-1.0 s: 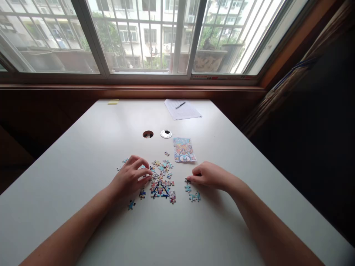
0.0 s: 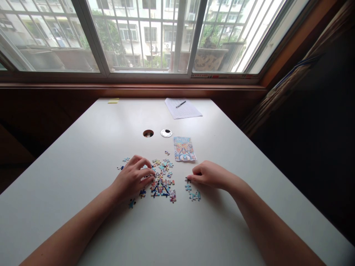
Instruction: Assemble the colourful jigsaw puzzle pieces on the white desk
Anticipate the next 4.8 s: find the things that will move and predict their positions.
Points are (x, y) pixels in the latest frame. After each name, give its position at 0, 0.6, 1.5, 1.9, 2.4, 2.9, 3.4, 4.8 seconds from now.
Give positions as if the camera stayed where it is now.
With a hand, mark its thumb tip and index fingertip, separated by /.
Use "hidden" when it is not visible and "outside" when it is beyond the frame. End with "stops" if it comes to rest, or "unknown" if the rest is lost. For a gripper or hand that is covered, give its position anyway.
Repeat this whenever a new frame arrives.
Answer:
small multicoloured jigsaw piece: hidden hidden hidden (155, 176) (155, 175) (155, 175) (153, 175) (170, 177)
right hand: (189, 178)/(205, 178) (189, 178)/(205, 179) (189, 178)/(205, 179) (189, 178)/(205, 180) (189, 178)/(205, 180) (189, 178)/(205, 179) (189, 178)/(205, 179) (175, 179)/(172, 177)

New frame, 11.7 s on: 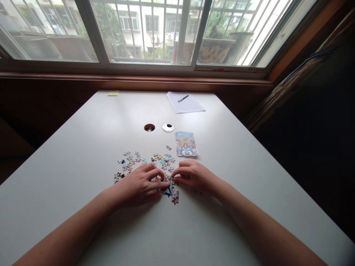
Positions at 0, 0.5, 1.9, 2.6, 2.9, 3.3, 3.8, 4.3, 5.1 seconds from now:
small multicoloured jigsaw piece: (171, 178) (173, 178) (173, 176) (173, 176) (172, 176) (174, 173) (175, 172) (177, 178) (179, 180)
right hand: (175, 179)/(173, 179) (179, 176)/(175, 176) (177, 174)/(175, 174) (174, 176)/(174, 175) (174, 176)/(173, 176) (179, 174)/(178, 174) (180, 173)/(179, 173) (181, 178)/(180, 178) (183, 179)/(181, 180)

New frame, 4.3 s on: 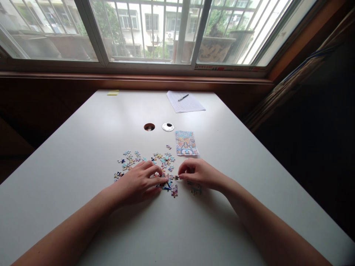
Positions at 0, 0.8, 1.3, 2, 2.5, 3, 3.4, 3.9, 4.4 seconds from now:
right hand: (181, 177)/(180, 177) (183, 178)/(180, 179) (178, 182)/(179, 181) (179, 186)/(178, 184) (179, 185)/(179, 180) (178, 184)/(178, 179) (178, 181)/(178, 179) (177, 179)/(178, 179) (177, 179)/(176, 178)

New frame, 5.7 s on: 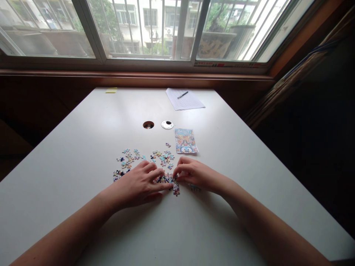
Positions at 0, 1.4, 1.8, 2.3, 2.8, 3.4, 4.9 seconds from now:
small bluish jigsaw piece: hidden hidden (195, 163) (195, 163) (195, 163) (195, 164) (183, 177)
left hand: (161, 194)/(172, 186) (160, 194)/(173, 187) (151, 173)/(160, 167) (117, 142)/(122, 137) (102, 136)/(104, 132) (105, 137)/(107, 133) (107, 138)/(111, 135)
right hand: (178, 179)/(174, 179) (188, 160)/(189, 163) (193, 150)/(196, 158) (206, 140)/(204, 150) (201, 153)/(200, 156) (198, 164)/(195, 164) (186, 179)/(184, 177)

